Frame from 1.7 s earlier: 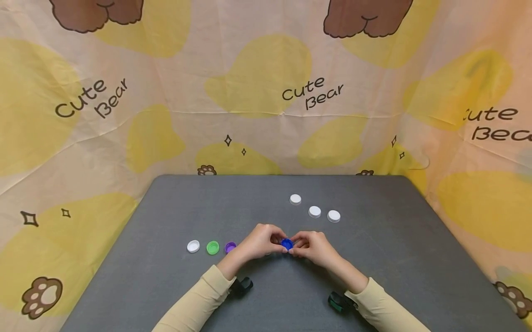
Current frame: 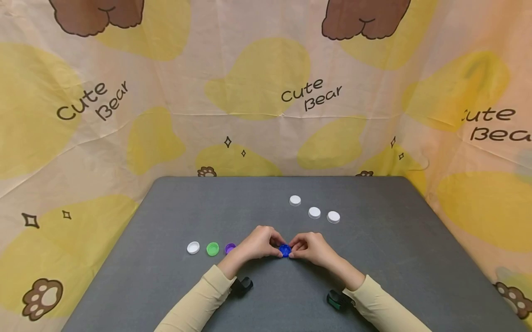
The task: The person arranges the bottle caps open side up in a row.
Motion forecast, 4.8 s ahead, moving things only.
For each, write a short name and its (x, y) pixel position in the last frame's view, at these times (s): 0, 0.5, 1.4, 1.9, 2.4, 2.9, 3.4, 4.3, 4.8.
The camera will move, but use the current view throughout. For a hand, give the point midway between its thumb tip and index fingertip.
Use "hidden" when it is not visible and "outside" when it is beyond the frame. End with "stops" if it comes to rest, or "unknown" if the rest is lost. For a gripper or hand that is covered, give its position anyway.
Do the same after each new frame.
left hand: (281, 251) (281, 240) (283, 215) (286, 204) (288, 200) stops
right hand: (286, 253) (290, 245) (295, 211) (295, 199) (296, 199) (294, 201) (294, 201) (292, 198) (290, 198)

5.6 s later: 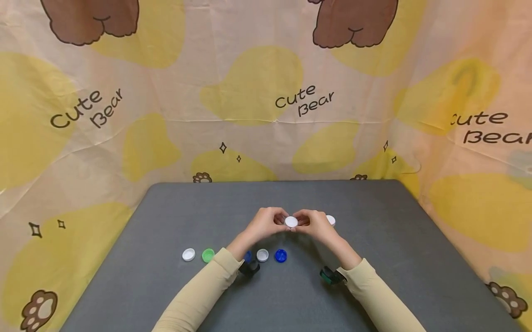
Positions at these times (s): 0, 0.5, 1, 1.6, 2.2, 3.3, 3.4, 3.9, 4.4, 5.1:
clear bottle cap with white top: (291, 222) (293, 230) (293, 237) (296, 240) (299, 240) (302, 245) (302, 245) (301, 245) (301, 247) (301, 250)
left hand: (287, 225) (288, 233) (288, 240) (291, 242) (294, 242) (299, 245) (299, 245) (298, 247) stops
right hand: (289, 224) (290, 232) (290, 239) (294, 241) (297, 240) (301, 242) (301, 241) (300, 247) (299, 249) (299, 252)

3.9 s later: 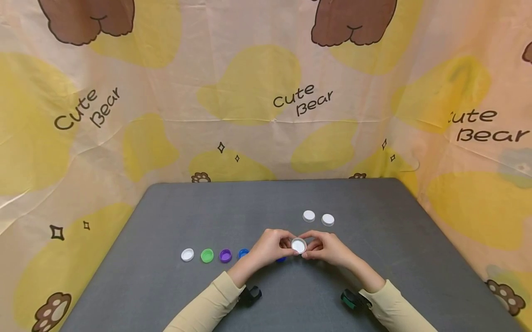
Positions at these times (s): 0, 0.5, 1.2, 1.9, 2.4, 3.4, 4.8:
left hand: (296, 249) (294, 251) (294, 252) (294, 255) (294, 255) (303, 229) (303, 215)
right hand: (297, 249) (296, 251) (296, 254) (297, 257) (297, 256) (305, 222) (309, 213)

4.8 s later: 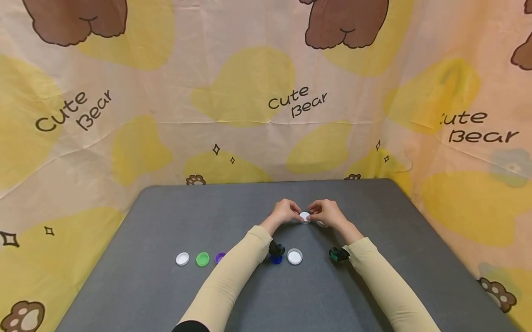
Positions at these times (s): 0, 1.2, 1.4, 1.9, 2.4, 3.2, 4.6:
clear bottle cap with white top: (305, 217) (305, 217) (305, 217) (305, 214) (307, 218) (308, 228) (314, 245)
left hand: (299, 217) (300, 219) (300, 218) (301, 215) (302, 219) (304, 231) (311, 248)
right hand: (305, 214) (304, 219) (304, 218) (304, 216) (304, 220) (306, 232) (312, 249)

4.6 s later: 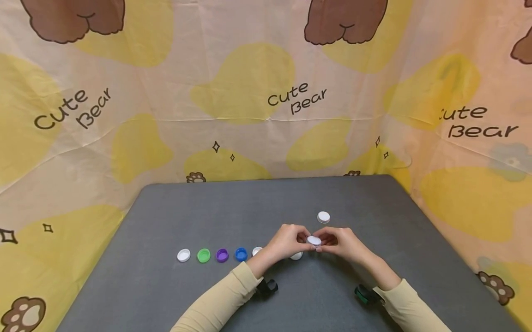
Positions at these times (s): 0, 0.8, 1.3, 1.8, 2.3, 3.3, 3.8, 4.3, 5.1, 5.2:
left hand: (311, 245) (311, 243) (314, 242) (313, 243) (312, 247) (311, 253) (311, 252) (310, 235) (315, 217) (316, 217)
right hand: (312, 245) (316, 244) (317, 242) (316, 240) (313, 247) (315, 253) (316, 252) (323, 238) (327, 219) (325, 219)

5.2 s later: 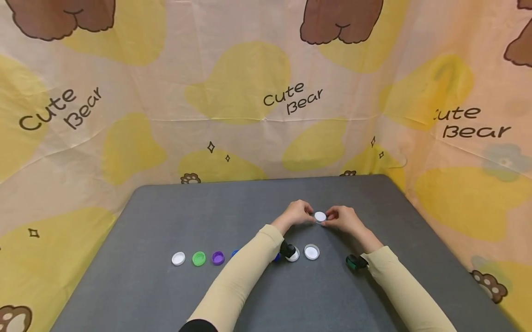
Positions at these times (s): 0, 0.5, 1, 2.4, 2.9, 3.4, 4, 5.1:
clear bottle cap with white top: (320, 218) (319, 217) (319, 217) (322, 230) (325, 237) (327, 240) (330, 239) (332, 237)
left hand: (312, 218) (313, 218) (313, 218) (316, 231) (319, 238) (321, 243) (325, 238) (328, 239)
right hand: (322, 220) (318, 219) (318, 219) (320, 233) (323, 240) (326, 241) (330, 239) (331, 236)

